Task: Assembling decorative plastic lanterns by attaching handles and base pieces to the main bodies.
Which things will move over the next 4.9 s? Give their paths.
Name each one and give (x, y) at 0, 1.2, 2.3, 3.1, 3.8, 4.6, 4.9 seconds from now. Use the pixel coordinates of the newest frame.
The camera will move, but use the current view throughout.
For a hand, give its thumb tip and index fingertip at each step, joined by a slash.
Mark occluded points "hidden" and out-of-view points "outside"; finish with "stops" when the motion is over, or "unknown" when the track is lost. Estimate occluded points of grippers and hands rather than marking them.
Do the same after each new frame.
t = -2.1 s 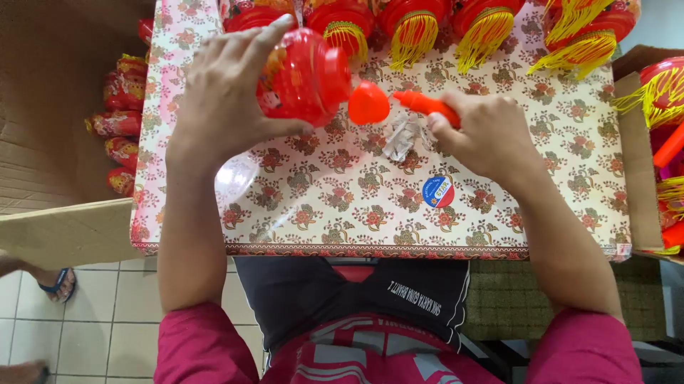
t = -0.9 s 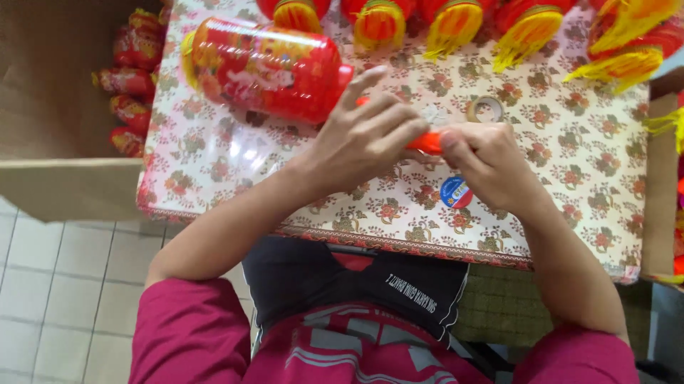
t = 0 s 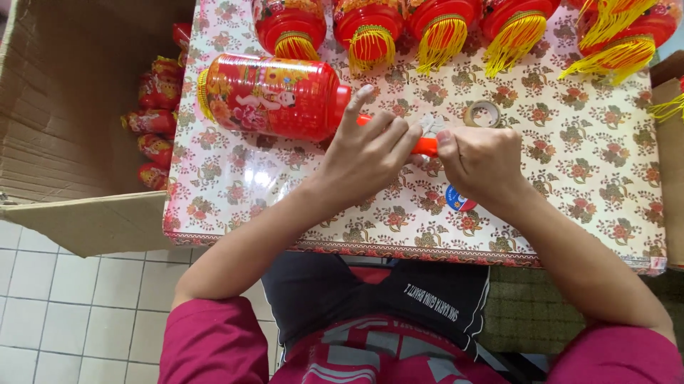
orange plastic lantern handle: (423, 146) (426, 130) (425, 140) (421, 138) (418, 146) (406, 135) (418, 140)
left hand: (405, 139)/(414, 129) (411, 141)/(398, 118) (422, 147)/(415, 121) (427, 145)/(414, 121) (414, 136)/(396, 143) (402, 138)/(418, 128) (426, 154)/(413, 131)
right hand: (445, 133)/(457, 165) (465, 120)/(475, 145) (418, 158)/(422, 122) (418, 149)/(421, 128) (419, 149)/(426, 135) (427, 133)/(433, 103) (433, 149)/(450, 127)

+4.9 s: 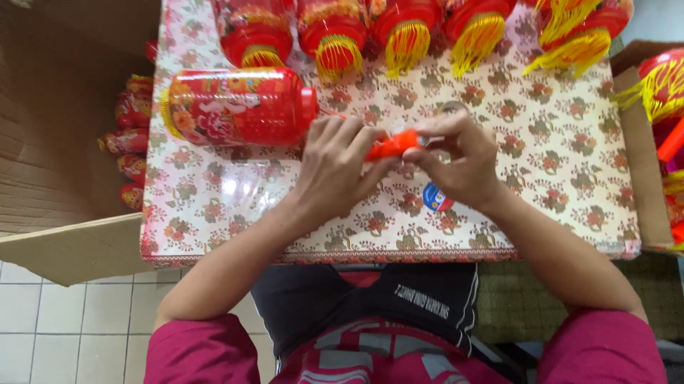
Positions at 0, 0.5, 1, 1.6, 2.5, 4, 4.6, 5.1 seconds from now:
orange plastic lantern handle: (389, 146) (382, 134) (378, 129) (381, 149) (403, 120) (415, 134) (393, 130) (395, 136)
blue AA battery: hidden (488, 92) (460, 116) (451, 109) stops
left hand: (397, 160)/(383, 138) (390, 148)/(372, 142) (387, 145)/(365, 145) (392, 156)/(368, 138) (375, 130)/(369, 121) (398, 165)/(390, 145) (381, 145)/(373, 115) (382, 148)/(379, 120)
right hand: (403, 154)/(418, 131) (486, 69)/(495, 74) (447, 134)/(448, 125) (398, 135)/(378, 139) (456, 82)/(433, 107) (405, 147)/(388, 135) (410, 130)/(408, 112) (412, 139)/(407, 125)

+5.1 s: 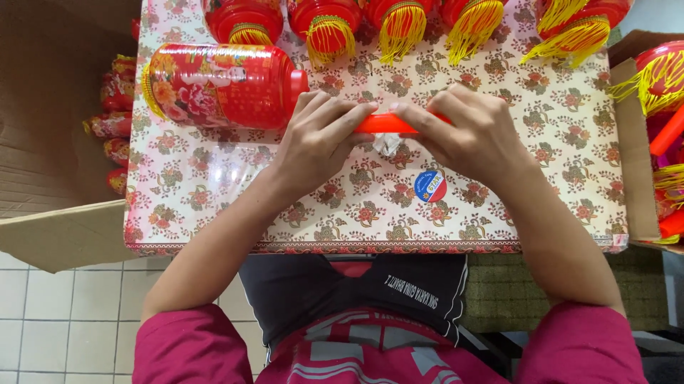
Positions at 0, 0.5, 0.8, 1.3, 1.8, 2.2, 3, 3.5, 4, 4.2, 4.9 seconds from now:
red decorated plastic lantern: (221, 86) (221, 86) (221, 86) (221, 86) (221, 86) (221, 86) (221, 86) (221, 86) (221, 86) (221, 86) (236, 100)
orange plastic lantern handle: (389, 124) (379, 129) (379, 124) (377, 123) (384, 126) (383, 127) (373, 117) (374, 118) (372, 123) (381, 131) (417, 69)
left hand: (375, 136)/(373, 106) (367, 129)/(371, 114) (373, 133)/(374, 111) (368, 127)/(365, 108) (378, 135)/(373, 109) (377, 136)/(374, 110) (369, 125)/(359, 103) (367, 126)/(361, 103) (372, 131)/(367, 108) (376, 140)/(371, 114) (281, 135)/(240, 39)
right hand: (407, 128)/(402, 112) (399, 141)/(402, 117) (409, 137)/(408, 108) (399, 130)/(396, 109) (408, 130)/(399, 110) (406, 128)/(399, 124) (394, 131)/(397, 102) (394, 130)/(397, 105) (395, 134)/(395, 110) (394, 142)/(394, 123) (445, 78)/(438, 64)

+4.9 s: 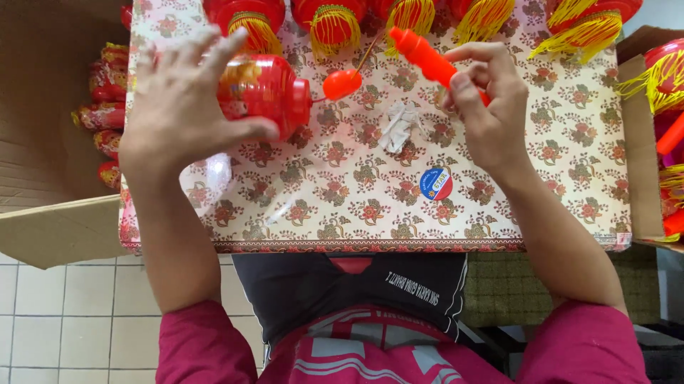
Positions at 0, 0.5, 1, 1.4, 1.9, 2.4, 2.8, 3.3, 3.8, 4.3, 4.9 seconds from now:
red decorated plastic lantern: (237, 94) (267, 106) (344, 112) (351, 116) (374, 124) (394, 142) (375, 113) (395, 140) (387, 114) (399, 138) (378, 122)
orange plastic lantern handle: (436, 65) (413, 75) (438, 132) (438, 132) (438, 132) (438, 132) (438, 132) (438, 132) (438, 132) hidden hidden
crumpled white tissue: (397, 128) (397, 128) (394, 141) (461, 141) (352, 159) hidden (317, 186) (433, 94) (395, 150) (465, 119) (388, 152)
left hand: (286, 132)/(242, 29) (210, 54)/(231, 88) (299, 79)/(353, 75) (306, 83)/(355, 90) (334, 100)/(381, 103) (359, 111)/(378, 72) (331, 84)/(363, 110) (368, 126)/(384, 97) (354, 109)/(375, 79) (371, 124)/(389, 99) (339, 107)/(377, 112)
right hand: (457, 74)/(449, 59) (417, 92)/(438, 75) (388, 130)/(398, 111) (440, 91)/(435, 87) (341, 191)/(345, 156) (455, 128)/(474, 74) (354, 226)/(322, 197) (448, 111)/(442, 78) (361, 207)/(346, 140) (443, 140)/(476, 51) (363, 236)/(336, 180)

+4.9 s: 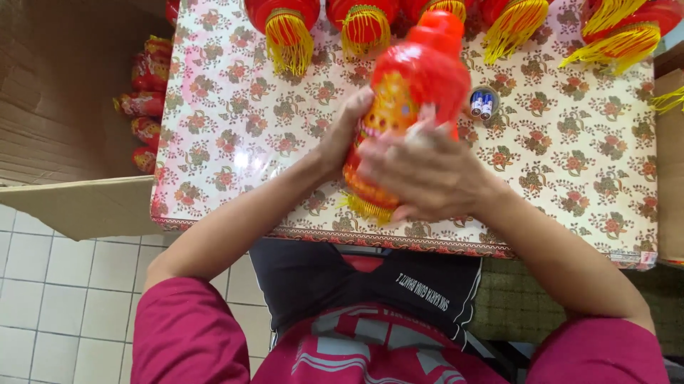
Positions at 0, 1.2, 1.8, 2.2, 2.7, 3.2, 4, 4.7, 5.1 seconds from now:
red decorated plastic lantern: (408, 112) (414, 128) (408, 121) (408, 126) (398, 121) (392, 110) (388, 119) (415, 122) (409, 110)
crumpled white tissue: (421, 130) hidden (412, 145) (490, 69) (473, 68) (423, 122) (456, 84) (476, 105) (398, 158)
left hand: (371, 97)/(407, 106) (385, 105)/(413, 119) (379, 98)/(411, 120) (384, 93)/(416, 117) (368, 82)/(413, 107) (357, 74)/(415, 94) (365, 87)/(390, 104) (375, 92)/(404, 120) (370, 102)/(399, 69)
right hand: (383, 225)/(361, 169) (459, 151)/(499, 47) (368, 228)/(351, 183) (416, 179)/(481, 56) (433, 169)/(462, 65) (373, 225)/(384, 148) (405, 185)/(438, 94) (468, 146)/(499, 48) (365, 241)/(338, 189)

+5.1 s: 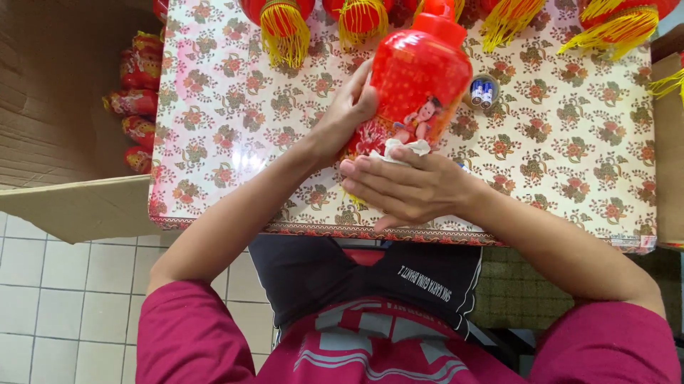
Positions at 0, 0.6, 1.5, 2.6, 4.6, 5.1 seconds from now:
red decorated plastic lantern: (411, 101) (401, 125) (418, 105) (349, 90) hidden outside
crumpled white tissue: (402, 150) (468, 62) (416, 121) hidden (496, 135) (496, 135)
left hand: (373, 94)/(398, 60) (376, 69)/(404, 63) (387, 69)/(410, 87) (318, 27)/(354, 47) unknown
right hand: (371, 235)/(342, 184) (416, 162)/(447, 65) (373, 163)/(355, 155) (385, 122)/(409, 91) unknown

